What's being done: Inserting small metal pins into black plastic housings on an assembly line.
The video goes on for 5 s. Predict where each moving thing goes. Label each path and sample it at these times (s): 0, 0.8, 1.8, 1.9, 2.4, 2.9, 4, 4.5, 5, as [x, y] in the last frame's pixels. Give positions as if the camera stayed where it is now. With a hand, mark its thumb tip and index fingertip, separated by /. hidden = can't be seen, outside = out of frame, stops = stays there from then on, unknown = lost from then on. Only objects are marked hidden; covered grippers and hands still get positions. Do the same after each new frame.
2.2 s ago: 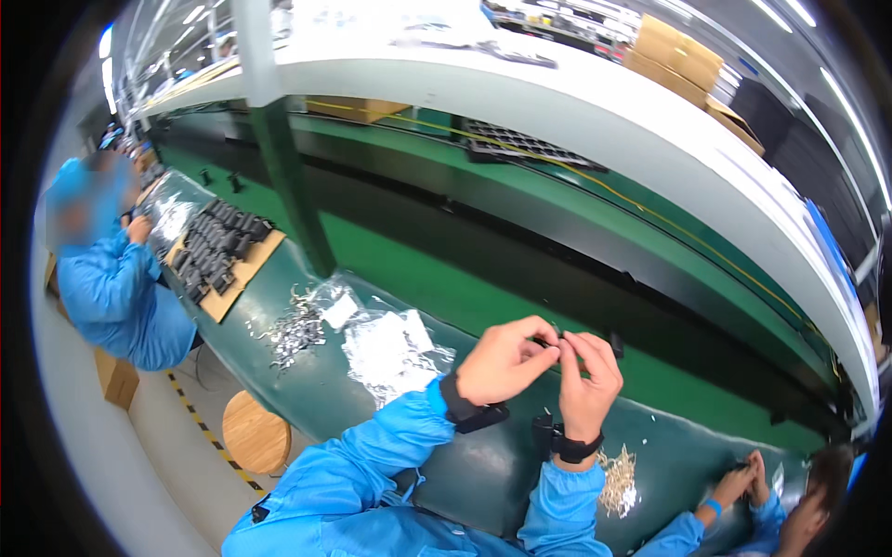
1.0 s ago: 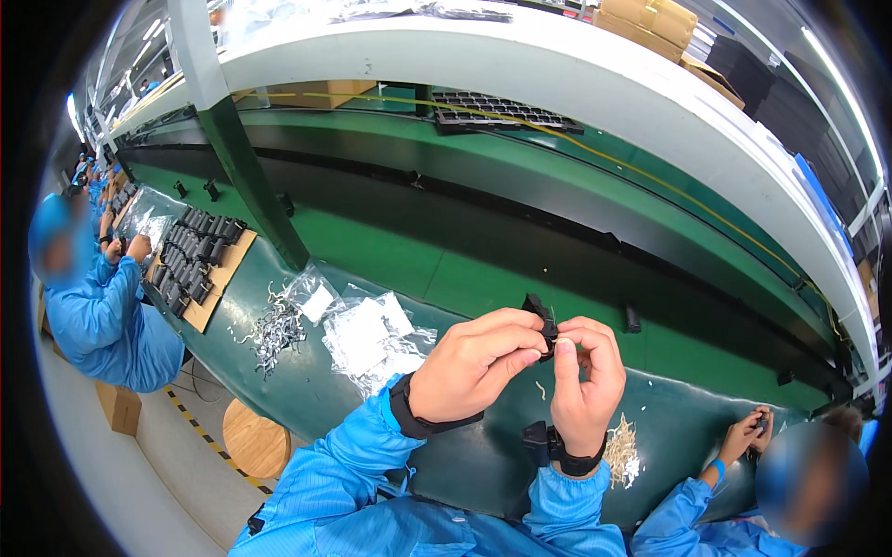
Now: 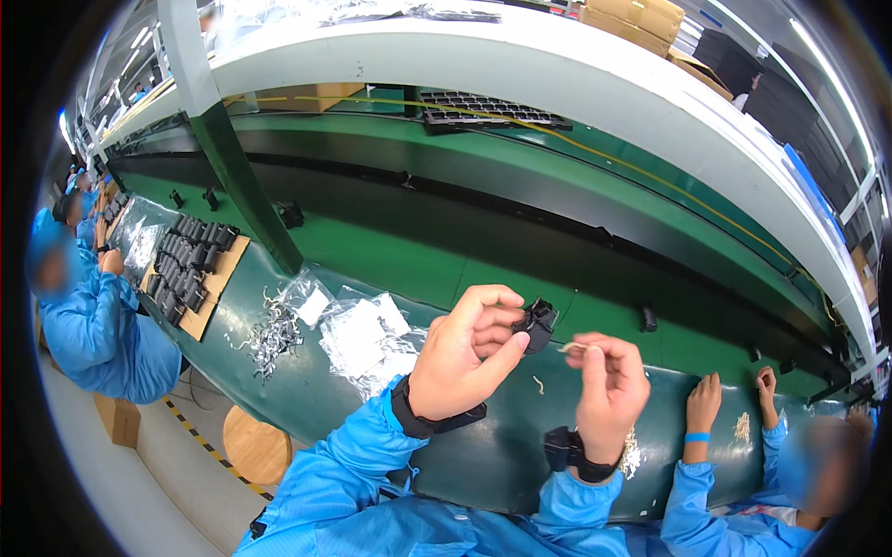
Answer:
black plastic housing: [537, 324] [554, 361] [546, 342] [545, 341] [538, 337] [532, 326] [530, 320] stops
left hand: [520, 344]/[512, 302] [537, 377]/[549, 347] [528, 363]/[542, 333] [526, 358]/[539, 329] [522, 355]/[533, 324] [521, 351]/[531, 322] [523, 353]/[532, 327] [521, 355]/[533, 325] [529, 363]/[547, 336]
right hand: [591, 350]/[588, 347] [579, 366]/[596, 337] [559, 376]/[568, 360] [557, 374]/[564, 359] [548, 370]/[554, 354] [545, 367]/[550, 351] [535, 369]/[549, 358] [543, 361]/[557, 352] [557, 357]/[564, 353]

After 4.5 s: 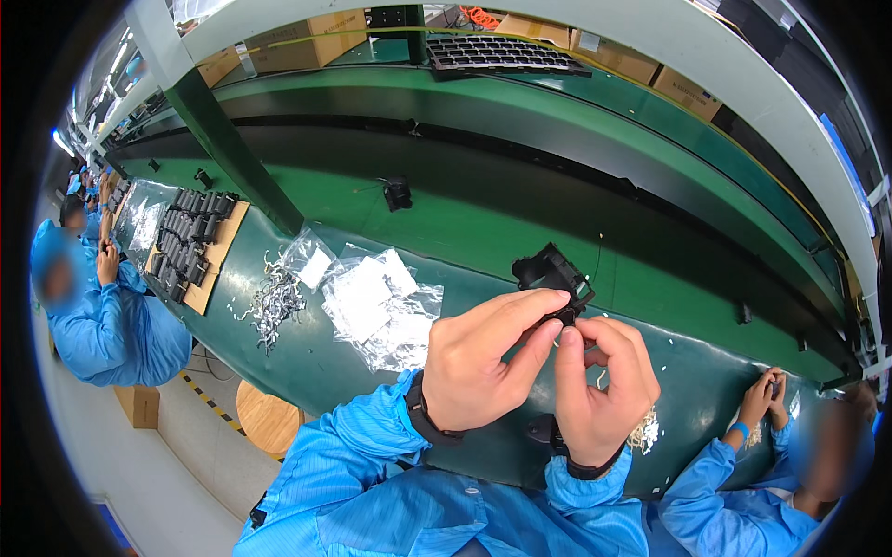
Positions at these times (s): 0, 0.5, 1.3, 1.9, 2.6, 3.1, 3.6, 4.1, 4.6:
black plastic housing: [553, 280] [557, 277] [569, 298] [546, 278] [562, 291] [557, 283] [559, 289] [557, 287] [560, 295]
left hand: [541, 325]/[555, 291] [550, 336]/[572, 305] [542, 331]/[553, 290] [550, 332]/[566, 301] [539, 332]/[547, 288] [543, 336]/[554, 302] [542, 337]/[551, 303] [545, 333]/[558, 308] [545, 337]/[558, 311]
right hand: [566, 332]/[582, 323] [582, 327]/[590, 323] [601, 344]/[622, 334] [515, 383]/[546, 368] [592, 322]/[606, 310] [601, 314]/[596, 312] stops

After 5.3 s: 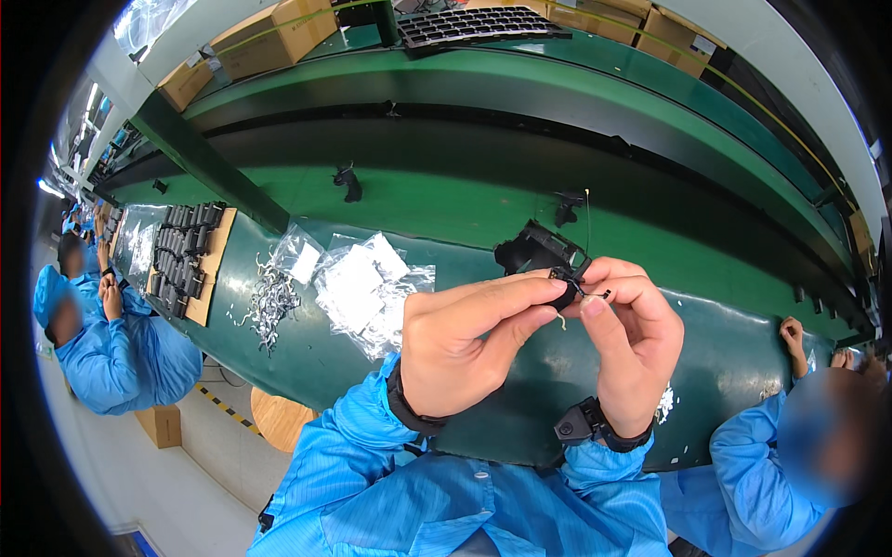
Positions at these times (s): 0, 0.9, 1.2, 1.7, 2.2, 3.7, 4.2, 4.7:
black plastic housing: [544, 260] [554, 275] [554, 276] [540, 262] [534, 259] [536, 263] [538, 273] [548, 263]
left hand: [537, 311]/[550, 279] [534, 318]/[545, 283] [528, 310]/[535, 268] [522, 308]/[533, 273] [522, 308]/[532, 275] [524, 306]/[537, 255] [521, 303]/[527, 244] [520, 306]/[520, 241]
right hand: [587, 301]/[590, 296] [597, 292]/[589, 293] [596, 293]/[600, 288] [527, 353]/[551, 356] [526, 349]/[546, 354] [522, 343]/[537, 349] [515, 343]/[530, 350] [570, 303]/[599, 262]

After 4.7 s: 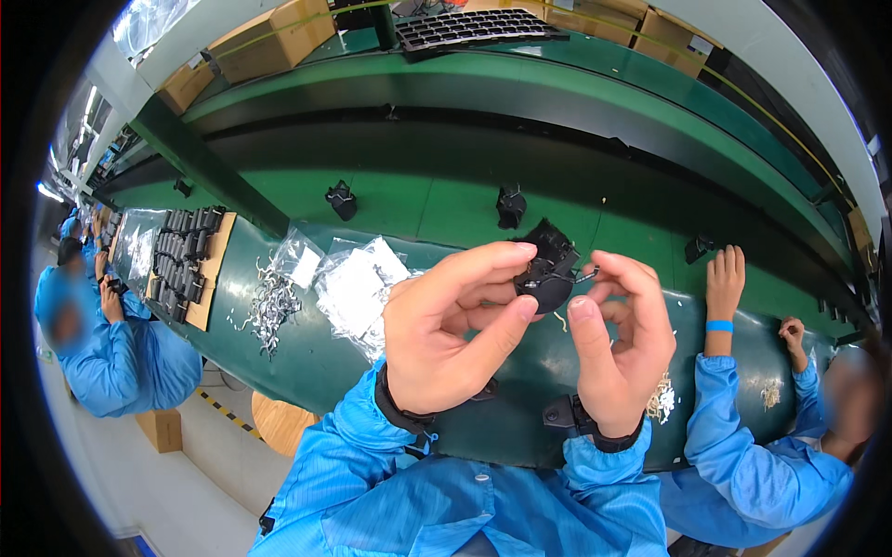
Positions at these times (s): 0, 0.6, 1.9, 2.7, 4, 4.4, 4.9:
black plastic housing: [546, 265] [551, 267] [538, 272] [556, 269] [626, 227] stops
black plastic housing: [511, 207] [511, 207] [511, 207] [511, 207] [648, 234] [643, 241] [556, 260]
left hand: [519, 307]/[519, 244] [536, 308]/[540, 254] [517, 305]/[519, 251] [514, 307]/[504, 257] [502, 222]/[505, 207] [540, 254]/[543, 240] [539, 276]/[528, 252]
right hand: [569, 303]/[596, 263] [592, 275]/[605, 258] [506, 352]/[520, 349] [512, 361]/[537, 371] [639, 233]/[663, 220] [650, 234]/[656, 222] [568, 282]/[586, 231]

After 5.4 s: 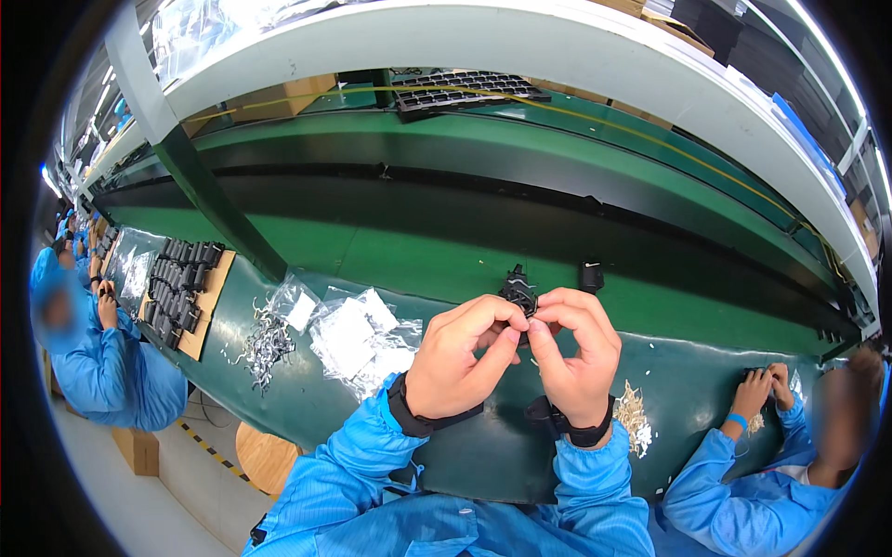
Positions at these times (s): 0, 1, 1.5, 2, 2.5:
black plastic housing: [520, 306] [518, 308] [532, 320] [523, 325] [521, 318]
thin beige backing strip: hidden hidden [542, 315] [542, 321] [582, 395]
left hand: [514, 333]/[521, 325] [516, 338]/[516, 327] [521, 348]/[519, 337] [492, 332]/[490, 321] [504, 335]/[510, 300]
right hand: [534, 324]/[539, 313] [531, 333]/[535, 313] [554, 318]/[556, 310] [561, 320]/[559, 314] [621, 375]/[623, 370]

